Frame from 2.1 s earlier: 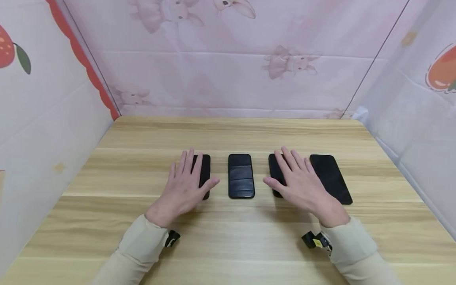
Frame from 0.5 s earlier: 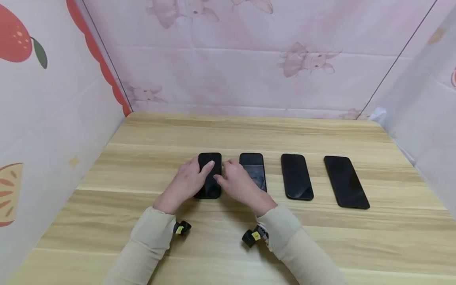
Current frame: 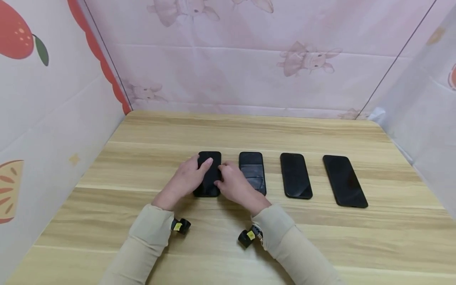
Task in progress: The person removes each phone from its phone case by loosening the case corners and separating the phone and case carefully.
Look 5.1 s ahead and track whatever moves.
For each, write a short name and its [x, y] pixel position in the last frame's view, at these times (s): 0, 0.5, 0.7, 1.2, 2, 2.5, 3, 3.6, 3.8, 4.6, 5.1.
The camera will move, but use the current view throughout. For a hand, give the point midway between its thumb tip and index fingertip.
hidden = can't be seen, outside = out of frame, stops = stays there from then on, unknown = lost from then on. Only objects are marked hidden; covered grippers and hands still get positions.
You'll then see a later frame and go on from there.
black smartphone with purple edge: [208, 174] [208, 171] [209, 171] [209, 172] [218, 170] [227, 174] [238, 177] [237, 176] [237, 175] [229, 163] [223, 156]
black phone case: [208, 175] [208, 172] [209, 171] [209, 173] [218, 171] [227, 174] [238, 178] [237, 177] [237, 176] [229, 164] [223, 157]
left hand: [203, 157] [198, 155] [201, 158] [203, 162] [210, 159] [221, 162] [233, 164] [232, 162] [232, 161] [221, 151] [213, 144]
right hand: [213, 174] [215, 173] [216, 172] [216, 173] [228, 153] [236, 150] [248, 153] [252, 151] [252, 149] [239, 157] [228, 173]

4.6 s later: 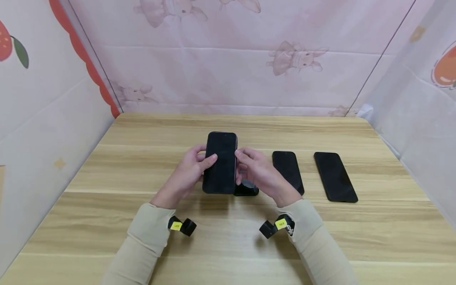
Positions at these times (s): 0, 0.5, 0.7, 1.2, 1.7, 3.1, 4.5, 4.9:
black smartphone with purple edge: [220, 162] [214, 155] [213, 154] [212, 155] [212, 154] [212, 154] [217, 152] [219, 146]
black phone case: [220, 163] [214, 156] [214, 155] [213, 156] [213, 155] [211, 156] [205, 156] [199, 157]
left hand: [212, 150] [204, 144] [202, 143] [203, 144] [204, 144] [202, 146] [197, 147] [186, 149]
right hand: [230, 156] [219, 173] [219, 172] [218, 173] [218, 171] [222, 157] [226, 152] [227, 146]

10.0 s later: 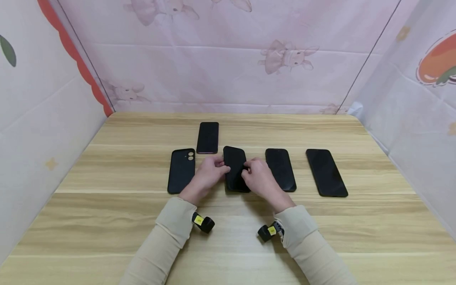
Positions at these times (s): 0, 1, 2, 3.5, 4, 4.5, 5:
black smartphone with silver edge: [236, 169] [240, 171] [243, 175] [234, 163] stops
black phone case: [236, 169] [240, 172] [243, 176] [234, 163] stops
left hand: [227, 164] [234, 164] [238, 165] [228, 153] stops
right hand: [240, 168] [250, 150] [254, 149] [238, 176] stops

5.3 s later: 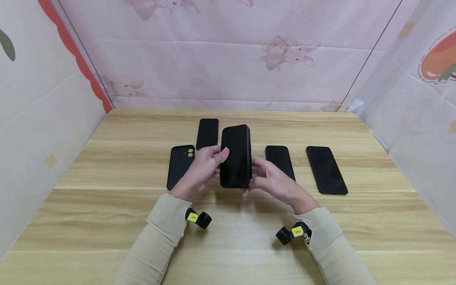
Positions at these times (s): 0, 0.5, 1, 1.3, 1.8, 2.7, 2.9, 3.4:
black smartphone with silver edge: [235, 156] [241, 157] [240, 159] [240, 161] [238, 159] [246, 152] [250, 148] [254, 137]
black phone case: [237, 158] [241, 158] [236, 160] [235, 162] [233, 161] [229, 157] [231, 158] [228, 165]
left hand: [228, 152] [231, 154] [229, 155] [229, 155] [227, 154] [223, 153] [223, 154] [220, 158]
right hand: [239, 173] [240, 174] [242, 165] [243, 170] [241, 167] [254, 157] [258, 154] [260, 141]

